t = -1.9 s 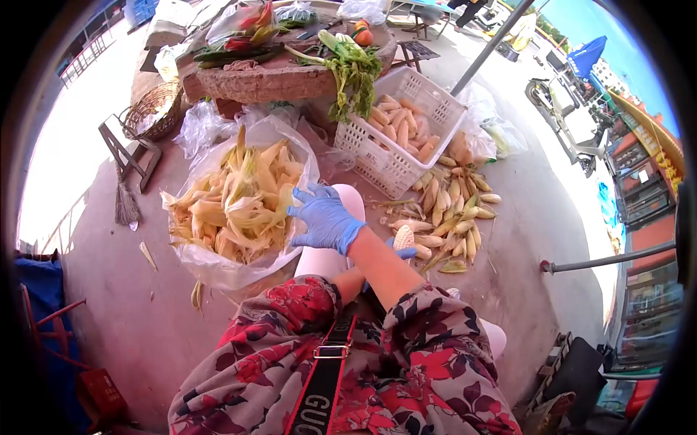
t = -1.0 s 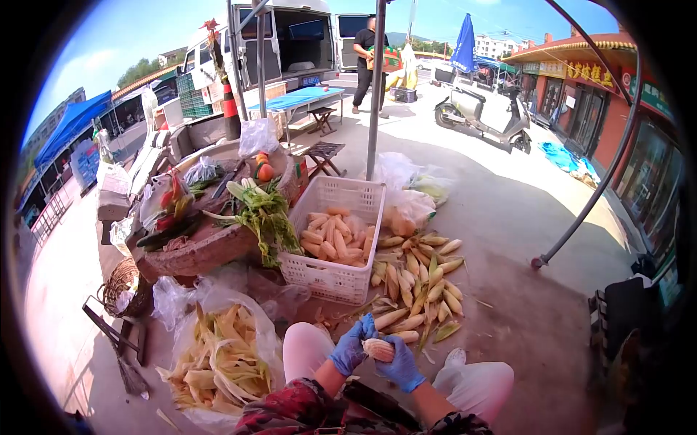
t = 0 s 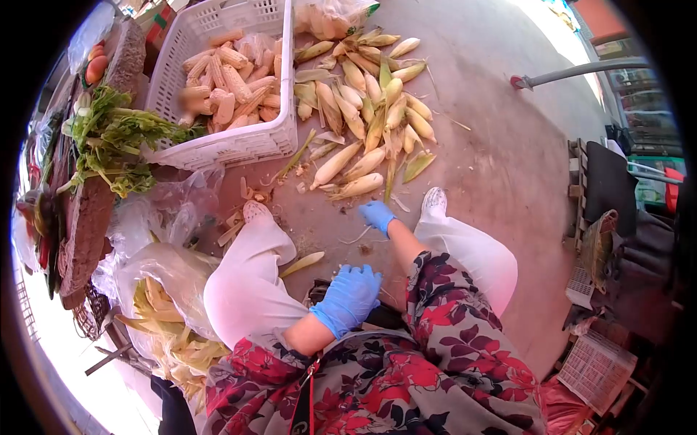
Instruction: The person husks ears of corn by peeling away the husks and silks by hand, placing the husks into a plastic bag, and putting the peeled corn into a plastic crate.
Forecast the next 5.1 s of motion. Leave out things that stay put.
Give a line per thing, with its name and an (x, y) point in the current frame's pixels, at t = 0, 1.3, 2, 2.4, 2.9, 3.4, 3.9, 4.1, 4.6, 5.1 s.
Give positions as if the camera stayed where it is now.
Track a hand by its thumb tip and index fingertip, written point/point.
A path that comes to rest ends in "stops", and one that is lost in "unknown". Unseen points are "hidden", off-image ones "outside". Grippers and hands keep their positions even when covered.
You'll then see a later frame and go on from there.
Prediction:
ear of corn: (359, 186) (360, 237) (403, 303) (412, 315) (439, 287) (427, 321) (413, 324) (355, 327) (370, 333) (363, 324)
bunch of corn husks: hidden hidden hidden hidden hidden hidden hidden hidden (384, 382) (400, 340)
left hand: (373, 302)/(373, 280) (361, 241)/(353, 206) (357, 295)/(386, 277) (376, 336)/(404, 330) (398, 391)/(420, 384) (439, 374)/(428, 335) (427, 363)/(409, 329) (331, 308)/(349, 277) (354, 380)/(382, 319) (396, 376)/(398, 340)
right hand: (357, 205)/(361, 211) (371, 286)/(379, 254) (414, 363)/(422, 337) (437, 347)/(433, 311) (487, 186)/(455, 189) (493, 283)/(451, 290) (506, 301)/(479, 307) (466, 339)/(441, 369) (369, 388)/(360, 356) (397, 352)/(394, 329)

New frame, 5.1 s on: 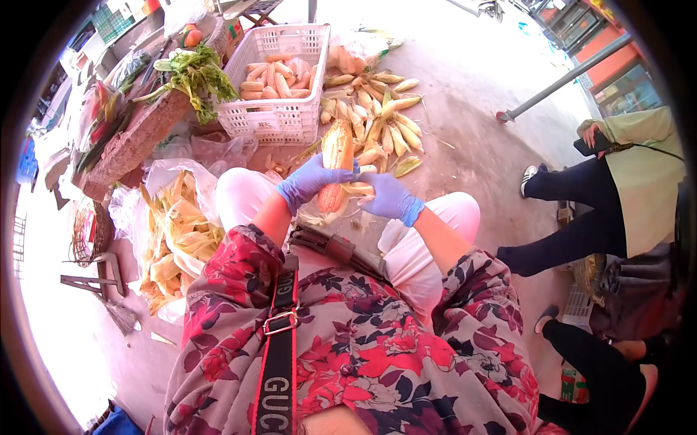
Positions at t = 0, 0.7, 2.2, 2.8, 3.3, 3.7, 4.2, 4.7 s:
ear of corn: (335, 166) (306, 171) (350, 143) (387, 149) (369, 180) (303, 123) hidden hidden
ear of corn: hidden hidden hidden (352, 175) (352, 175) (352, 175) (352, 175) (372, 153)
bunch of corn husks: (362, 189) (149, 218) hidden hidden hidden hidden hidden hidden
left hand: (351, 175)/(356, 164) (294, 169)/(310, 162) (296, 155)/(308, 163) (178, 240)/(149, 223) (204, 279)/(203, 279) (189, 282)/(178, 271) (346, 177)/(352, 165) (341, 184)/(346, 179)
right hand: (359, 200)/(358, 179) (172, 217)/(180, 179) (353, 141)/(334, 138) (382, 147)/(381, 148) (364, 173)/(363, 181) (306, 116)/(301, 123) (363, 193)/(362, 199) (363, 174)/(367, 168)

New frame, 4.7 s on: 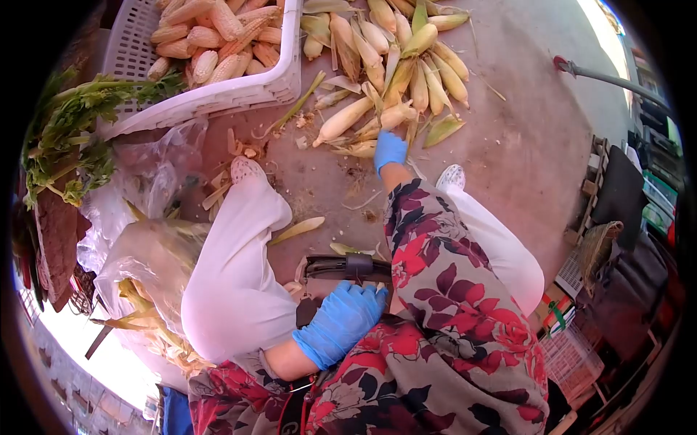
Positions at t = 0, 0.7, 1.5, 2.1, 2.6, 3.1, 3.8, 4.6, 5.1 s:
ear of corn: (394, 116) (393, 320) (432, 364) (473, 346) (391, 415) (431, 401) (454, 348) (467, 382) (442, 390)
left hand: (369, 307)/(376, 290) (366, 303)/(381, 268) (427, 382)/(430, 364) (455, 399)/(457, 417) (358, 433)/(385, 383) (420, 429)/(439, 407) (392, 354)/(389, 363) (429, 363)/(422, 357) outside
right hand: (380, 150)/(385, 139) (376, 315)/(428, 310) (473, 330)/(464, 316) (536, 311)/(536, 311) (471, 375)/(471, 391) (413, 401)/(462, 393) (457, 381)/(457, 350) (451, 382)/(471, 358) (451, 396)/(422, 356)

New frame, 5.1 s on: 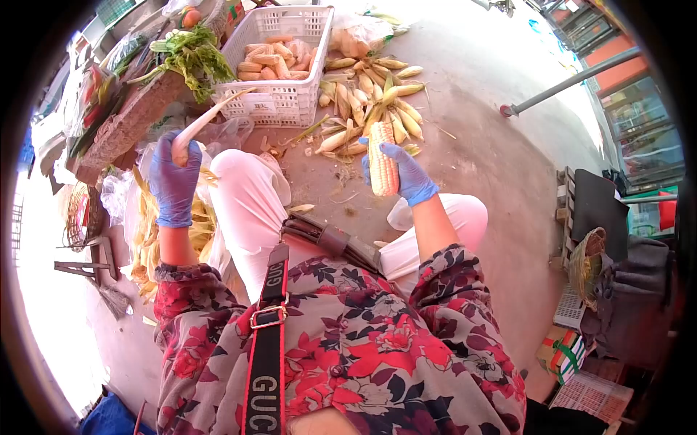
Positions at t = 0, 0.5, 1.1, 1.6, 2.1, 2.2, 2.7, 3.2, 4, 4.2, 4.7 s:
ear of corn: (382, 159) (347, 174) (316, 43) hidden hidden hidden hidden hidden hidden hidden hidden
ear of corn: (354, 148) (354, 148) (354, 148) (354, 148) (343, 130) (342, 116) (361, 165) (376, 190) (428, 151) (410, 143) (339, 126)
left hand: (197, 141)/(184, 134) (193, 244)/(182, 225) (294, 142)/(301, 125) (341, 157)/(348, 147) (335, 127)/(339, 112) (331, 110)/(328, 92) (361, 146)/(363, 142) (393, 164)/(398, 162) (384, 186)/(380, 162) (413, 170)/(398, 123) (334, 100)/(342, 108)
right hand: (386, 146)/(364, 143) (352, 159)/(339, 163) (343, 47)/(326, 51) (365, 149)/(363, 141) (341, 125)/(342, 124) (342, 110)/(343, 104) (370, 149)/(372, 146) (404, 149)/(399, 148) (474, 114)/(458, 120) (460, 111)/(441, 113) (432, 142)/(417, 157)

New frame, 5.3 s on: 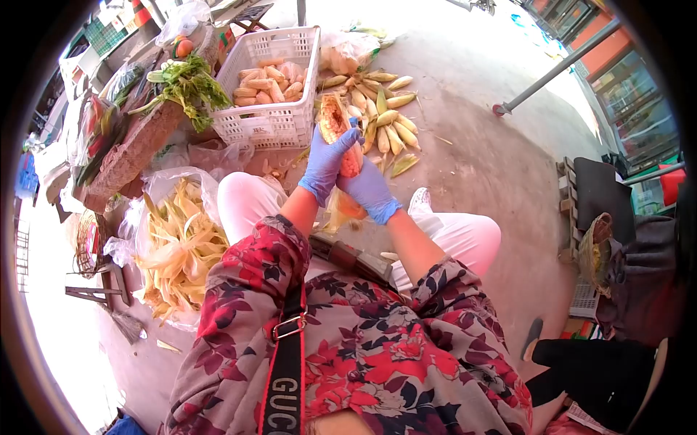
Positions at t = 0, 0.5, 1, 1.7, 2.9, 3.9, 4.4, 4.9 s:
ear of corn: (340, 136) (297, 193) (296, 220) (261, 193) hidden hidden hidden hidden
ear of corn: (335, 156) (335, 156) (335, 156) (335, 156) (335, 156) (338, 152) (357, 182) (340, 154)
bunch of corn husks: (343, 207) (392, 110) (148, 283) hidden hidden hidden hidden hidden
left hand: (348, 125)/(346, 117) (312, 177)/(313, 179) (289, 191)/(295, 185) (259, 181)/(265, 169) (325, 144)/(327, 130) (325, 133)/(322, 126) (358, 167)/(357, 158) (320, 125)/(324, 123)
right hand: (334, 178)/(339, 160) (396, 94)/(407, 88) (185, 223)/(180, 198) (285, 103)/(272, 121) (334, 149)/(342, 156) (327, 149)/(328, 134) (370, 153)/(370, 160) (369, 142)/(358, 143)

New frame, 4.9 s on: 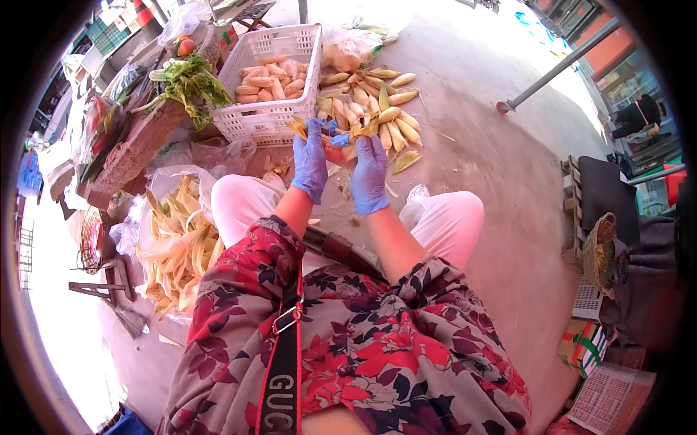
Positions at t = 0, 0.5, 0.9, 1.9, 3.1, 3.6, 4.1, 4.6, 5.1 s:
ear of corn: (338, 150) (315, 138) (351, 146) (379, 163) (289, 185) (254, 73) hidden hidden hidden
ear of corn: (376, 132) (376, 132) (376, 132) (376, 132) (376, 132) (376, 132) (376, 132) (376, 132) (358, 126)
left hand: (314, 121)/(319, 119) (277, 94)/(295, 103) (300, 121)/(299, 136) (305, 185)/(310, 175) (200, 169)/(200, 166) (224, 153)/(209, 133) (364, 154)/(371, 137) (355, 151)/(359, 139) (342, 99)/(343, 97)
right hand: (362, 137)/(351, 139) (352, 172)/(360, 157) (356, 133)/(359, 123) (343, 148)/(344, 156) (269, 149)/(263, 162) (280, 74)/(274, 80) (403, 152)/(406, 157) (384, 139)/(386, 143) (358, 134)/(341, 134)

